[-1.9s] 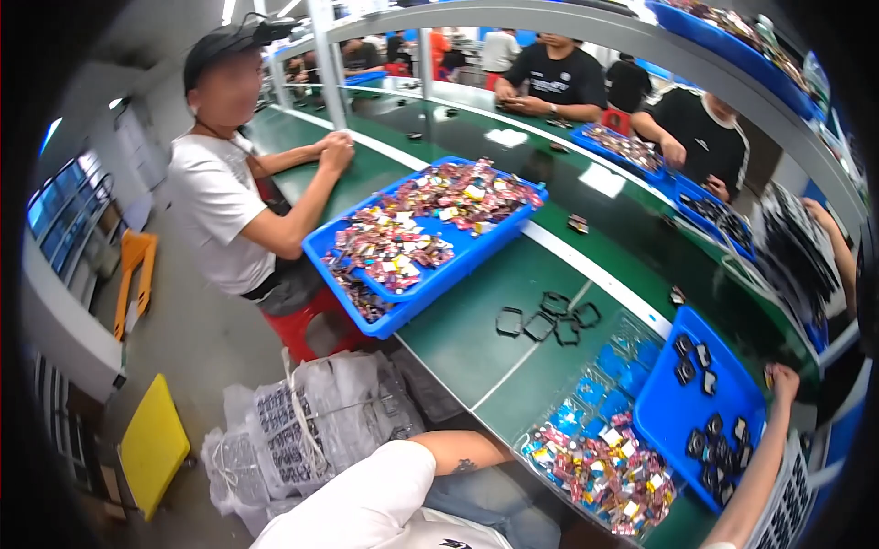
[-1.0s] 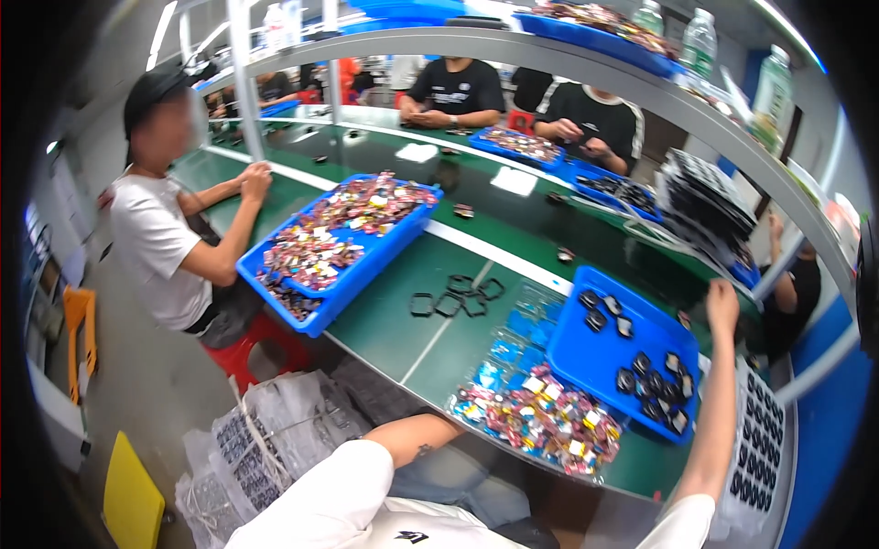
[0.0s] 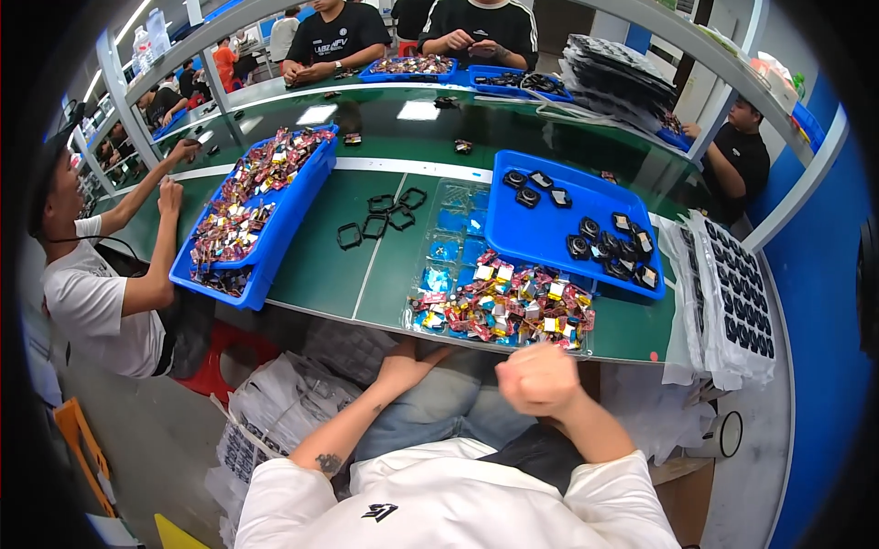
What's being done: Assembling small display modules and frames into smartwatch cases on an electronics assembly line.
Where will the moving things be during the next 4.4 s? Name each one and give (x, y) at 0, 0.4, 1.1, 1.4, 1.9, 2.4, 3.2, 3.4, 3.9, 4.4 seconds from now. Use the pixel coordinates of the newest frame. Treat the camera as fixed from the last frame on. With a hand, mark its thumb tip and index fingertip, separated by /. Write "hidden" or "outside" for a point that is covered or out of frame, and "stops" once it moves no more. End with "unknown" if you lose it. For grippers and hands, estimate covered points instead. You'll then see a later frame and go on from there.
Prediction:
red circuit board with battery: hidden hidden hidden hidden hidden hidden (531, 278) (532, 284) (510, 277) (518, 261)
left hand: (442, 355)/(415, 336) (436, 342)/(426, 349) (482, 270)/(489, 254) (475, 268)/(478, 247) (475, 241)/(480, 230) (477, 242)/(483, 232) (476, 271)/(485, 263) (487, 284)/(502, 268) (496, 277)/(500, 264) (496, 265)/(500, 251)
right hand: (502, 366)/(537, 390) (493, 404)/(491, 399) (604, 256)/(601, 235) (574, 209)/(570, 205) (581, 214)/(579, 209) (556, 261)/(559, 244) (556, 251)/(560, 247) (546, 282)/(547, 273) (517, 286)/(518, 264) (531, 260)/(532, 249)

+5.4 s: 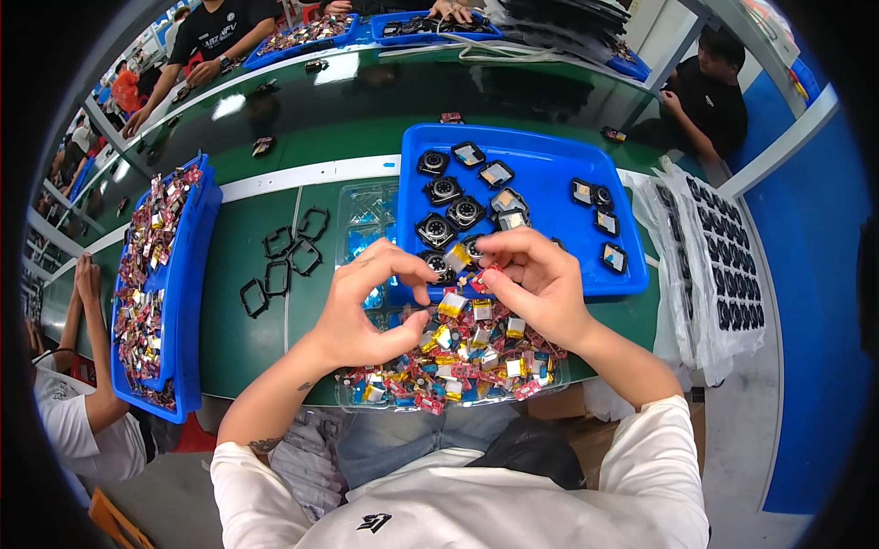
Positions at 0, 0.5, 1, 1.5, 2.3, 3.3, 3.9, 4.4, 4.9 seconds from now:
red circuit board with battery: (474, 270) (458, 304) (454, 294) (407, 246) (408, 267) (387, 231) (451, 159) (444, 159) (508, 137)
black smartwatch case: (512, 222) (512, 222) (512, 222) hidden hidden (503, 164) (518, 147) (511, 147) (541, 139)
left hand: (424, 317)/(428, 280) (444, 318)/(448, 304) (448, 314)/(441, 299) (411, 260)/(407, 248) (406, 274)/(409, 273) (387, 228)/(388, 242) (486, 156)/(485, 156) (480, 153)/(479, 155) (484, 147)/(483, 140)
right hand: (487, 277)/(480, 240) (471, 315)/(468, 294) (468, 299)/(459, 285) (429, 233)/(420, 224) (428, 257)/(427, 267) (498, 170)/(501, 155) (506, 163)/(490, 131) (501, 164)/(485, 129) (539, 132)/(527, 111)

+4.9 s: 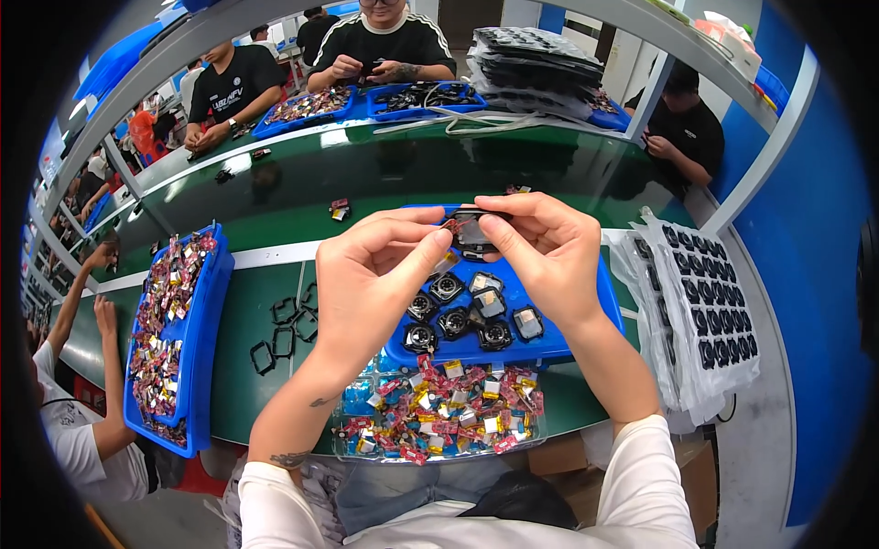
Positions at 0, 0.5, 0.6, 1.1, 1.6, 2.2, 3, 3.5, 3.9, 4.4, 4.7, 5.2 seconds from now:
red circuit board with battery: (450, 233) (469, 243) (465, 237) (465, 234) (578, 176) (596, 203) (560, 202) stops
black smartwatch case: (474, 233) (484, 236) (481, 236) (470, 232) (578, 170) (596, 200) (560, 202) stops
red circuit board with battery: (426, 365) (426, 365) (426, 365) (426, 365) (426, 365) (426, 365) (424, 363) (412, 252) (426, 236) (433, 241) (417, 221) (398, 236)
left hand: (442, 237)/(443, 230) (466, 256)/(462, 257) (464, 255)/(460, 258) (455, 240)/(436, 241) (286, 213)/(279, 283) (261, 192)/(255, 179) (342, 176)/(340, 221) (383, 270)/(396, 243) (399, 247)/(392, 231) (417, 261)/(423, 225) (410, 247)/(406, 232) (418, 244)/(415, 227)
right hand: (491, 217)/(480, 199) (481, 226)/(481, 212) (480, 228)/(483, 214) (473, 241)/(479, 221) (578, 160)/(581, 161) (598, 190)/(607, 196) (437, 367)/(429, 340) (408, 266)/(403, 247) (419, 254)/(411, 241) (432, 223)/(422, 222) (454, 195)/(435, 211) (456, 221)/(442, 208)

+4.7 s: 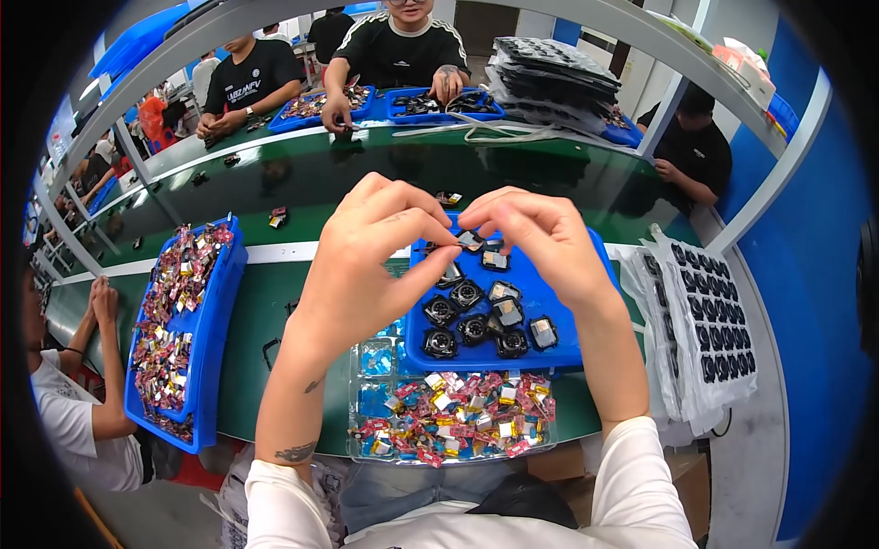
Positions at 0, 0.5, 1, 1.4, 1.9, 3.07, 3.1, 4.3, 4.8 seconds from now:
red circuit board with battery: (457, 231) (435, 245) (418, 243) (412, 236) (407, 239) (427, 246) (424, 245) (429, 248) (461, 229)
black smartwatch case: (496, 259) (496, 259) (496, 259) (496, 259) (494, 259) (460, 250) (459, 247) (464, 241) (477, 233)
left hand: (445, 256)/(444, 240) (453, 253)/(449, 236) (454, 245)/(450, 243) (447, 242)/(446, 245) (444, 238)/(442, 238) (447, 236)/(441, 230) (445, 233)/(440, 229) (448, 230)/(441, 216) (444, 222)/(436, 219)
right hand: (493, 208)/(470, 221) (490, 232)/(477, 219) (485, 242)/(502, 223) (479, 248)/(475, 231) (504, 256)/(487, 232) (487, 212)/(471, 197) (482, 219)/(465, 201) (468, 225)/(459, 210) (477, 213)/(472, 192)

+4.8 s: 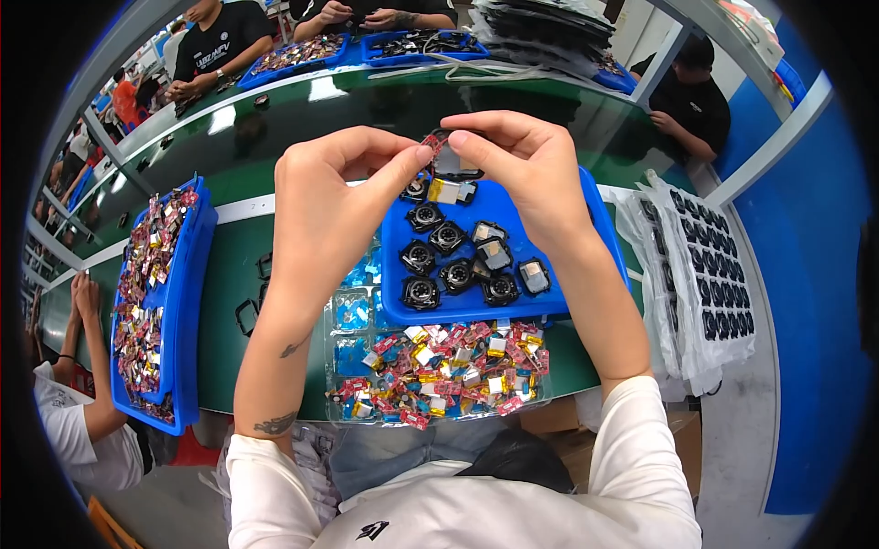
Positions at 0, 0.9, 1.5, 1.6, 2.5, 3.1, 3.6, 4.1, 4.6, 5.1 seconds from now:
red circuit board with battery: (433, 147) (446, 139) (562, 151) (584, 158) (532, 163) stops
black smartwatch case: (455, 155) (452, 142) (561, 148) (584, 156) (532, 163) stops
red circuit board with battery: hidden hidden hidden hidden (357, 382) (379, 255) (396, 178) (407, 164) (413, 192) (418, 208)
left hand: (419, 151)/(410, 149) (429, 146)/(408, 144) (327, 90)/(327, 128) (348, 84)/(338, 126) (392, 139)/(398, 155) (376, 205)/(339, 203) (383, 170)/(398, 148) (398, 189)/(408, 136) (422, 188)/(413, 183) (429, 182)/(421, 186)
right hand: (457, 139)/(451, 118) (459, 150)/(457, 127) (561, 138)/(559, 139) (583, 150)/(582, 151) (371, 383)/(372, 363) (403, 240)/(397, 228) (436, 182)/(451, 169) (430, 176)/(436, 164) (463, 167)/(447, 151) (455, 161)/(451, 143)

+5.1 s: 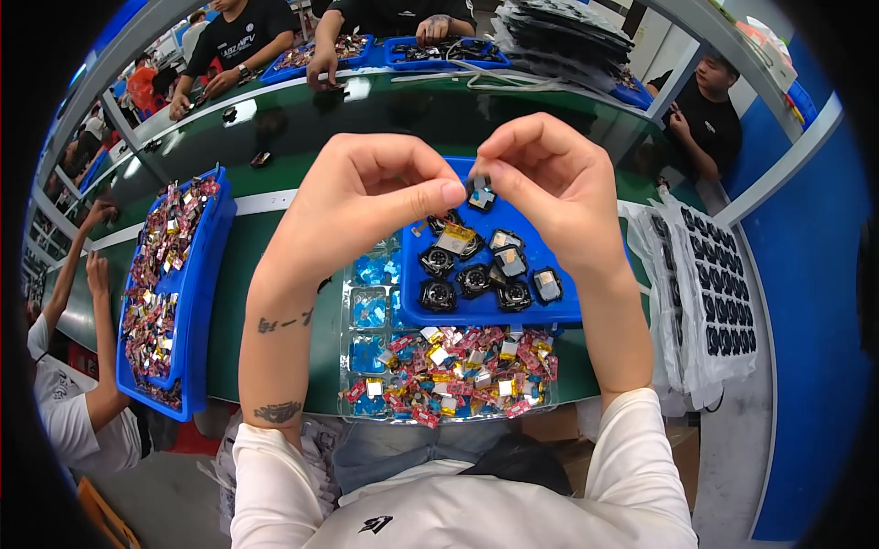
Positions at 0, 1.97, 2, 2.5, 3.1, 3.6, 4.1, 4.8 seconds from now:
red circuit board with battery: (446, 213) (421, 182) (420, 181) (413, 170) (440, 190) (442, 183) (452, 191) (478, 157)
black smartwatch case: (437, 261) (452, 248) (458, 234) (462, 171) (464, 165) (463, 166) (471, 168) (494, 156)
left hand: (458, 189)/(449, 193) (437, 161)/(434, 169) (436, 159)/(433, 166) (420, 145)/(420, 152) (449, 166)/(444, 170) (443, 156)/(445, 160) (452, 161)/(450, 164) (472, 170)/(469, 171)
right hand: (484, 171)/(481, 154) (453, 257)/(454, 239) (453, 254)/(458, 239) (464, 165)/(453, 139) (471, 163)/(461, 138) (460, 168)/(456, 138) (474, 157)/(467, 137) (490, 152)/(503, 140)

